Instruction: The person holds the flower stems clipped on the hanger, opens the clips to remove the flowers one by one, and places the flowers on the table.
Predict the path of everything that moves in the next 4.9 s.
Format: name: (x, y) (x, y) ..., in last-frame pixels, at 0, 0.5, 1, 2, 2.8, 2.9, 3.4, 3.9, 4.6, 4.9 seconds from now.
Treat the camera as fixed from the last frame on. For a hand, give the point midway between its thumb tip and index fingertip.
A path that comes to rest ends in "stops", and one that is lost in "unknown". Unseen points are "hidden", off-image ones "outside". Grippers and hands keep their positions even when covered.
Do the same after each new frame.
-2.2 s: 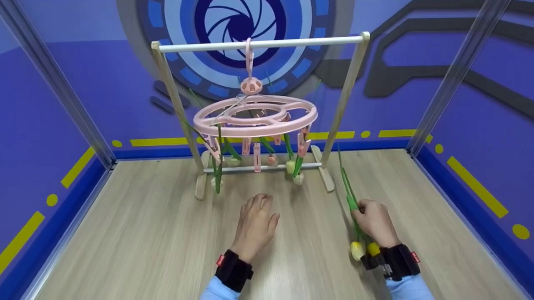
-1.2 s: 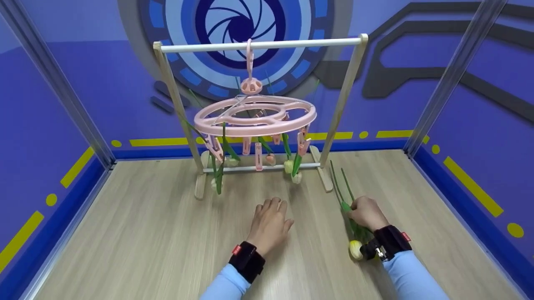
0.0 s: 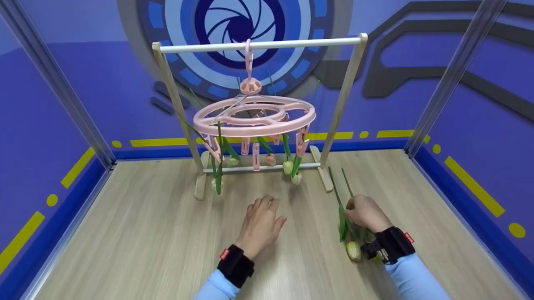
cream white tulip: (219, 165) (219, 165) (219, 165) (220, 167) (233, 170) (232, 171) (241, 173) (252, 174) (261, 180) (264, 180)
left hand: (285, 210) (257, 201) (232, 180) (215, 150) (225, 153) (227, 152) (239, 155) (247, 154) (254, 155) (255, 158)
right hand: (346, 215) (326, 211) (312, 205) (291, 188) (279, 190) (278, 191) (270, 189) (262, 180) stops

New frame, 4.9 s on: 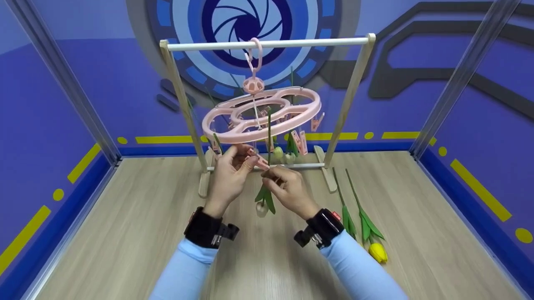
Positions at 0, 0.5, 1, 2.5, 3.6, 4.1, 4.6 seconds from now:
cream white tulip: (268, 179) (272, 178) (274, 175) (275, 176) (277, 177) (282, 178) (289, 179)
right hand: (267, 181) (272, 180) (275, 182) (277, 182) (280, 184) (284, 186) (290, 187)

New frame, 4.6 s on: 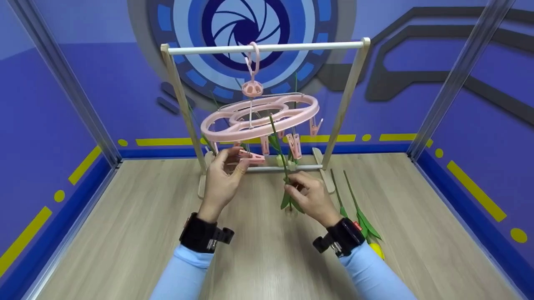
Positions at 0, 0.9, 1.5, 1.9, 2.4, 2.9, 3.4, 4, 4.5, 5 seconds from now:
cream white tulip: (287, 180) (297, 185) (310, 189) (319, 191) (327, 195) (332, 195) (334, 197) (332, 203) (330, 208) (327, 215)
left hand: (249, 156) (246, 158) (245, 169) (245, 180) (250, 194) (266, 201) (273, 205) (284, 212) (291, 212) (297, 214)
right hand: (288, 187) (297, 191) (309, 193) (317, 196) (326, 199) (331, 199) (334, 200) (333, 206) (330, 214) (328, 215)

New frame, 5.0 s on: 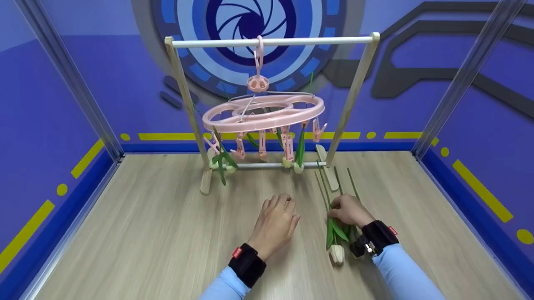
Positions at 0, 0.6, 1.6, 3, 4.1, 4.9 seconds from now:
cream white tulip: (330, 212) (329, 218) (330, 219) (336, 229) stops
greenish white tulip: (223, 156) (223, 156) (223, 156) (223, 156) (216, 148) (233, 165)
left hand: (300, 212) (307, 216) (304, 215) (253, 186) (218, 137) (227, 148)
right hand: (331, 213) (331, 218) (329, 217) (325, 212) (300, 193) (281, 185)

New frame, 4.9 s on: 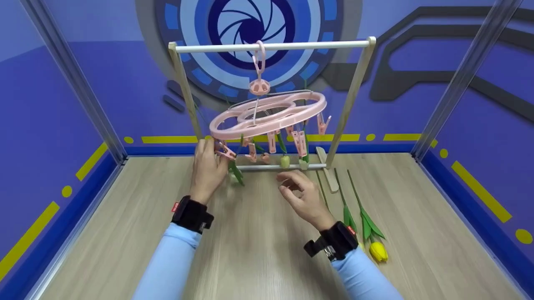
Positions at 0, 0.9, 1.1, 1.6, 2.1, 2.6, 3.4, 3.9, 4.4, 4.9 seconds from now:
greenish white tulip: (234, 164) (253, 179) (262, 179) (269, 179) (271, 179) (273, 179) (275, 179) stops
left hand: (228, 150) (252, 165) (255, 168) (259, 169) (260, 167) (259, 170) (260, 178) stops
right hand: (281, 185) (275, 189) (272, 190) (272, 187) (272, 187) (274, 186) (277, 185) (278, 185) stops

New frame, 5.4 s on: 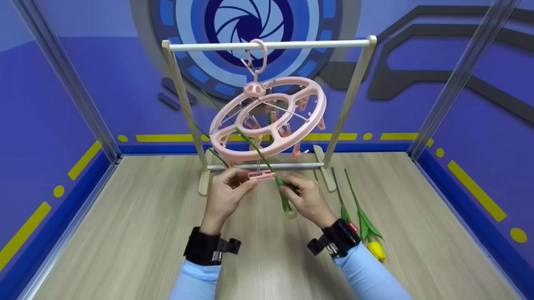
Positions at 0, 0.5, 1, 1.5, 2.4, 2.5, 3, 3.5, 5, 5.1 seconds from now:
greenish white tulip: (278, 181) (279, 183) (281, 187) (282, 190) (286, 195) (287, 195) (293, 196) (302, 196) (321, 190) (322, 189)
left hand: (259, 181) (257, 181) (256, 182) (256, 183) (253, 182) (253, 182) (251, 180) (246, 174) (248, 186) (251, 189)
right hand: (281, 188) (282, 190) (283, 194) (284, 196) (288, 201) (289, 201) (294, 202) (304, 202) (323, 196) (324, 195)

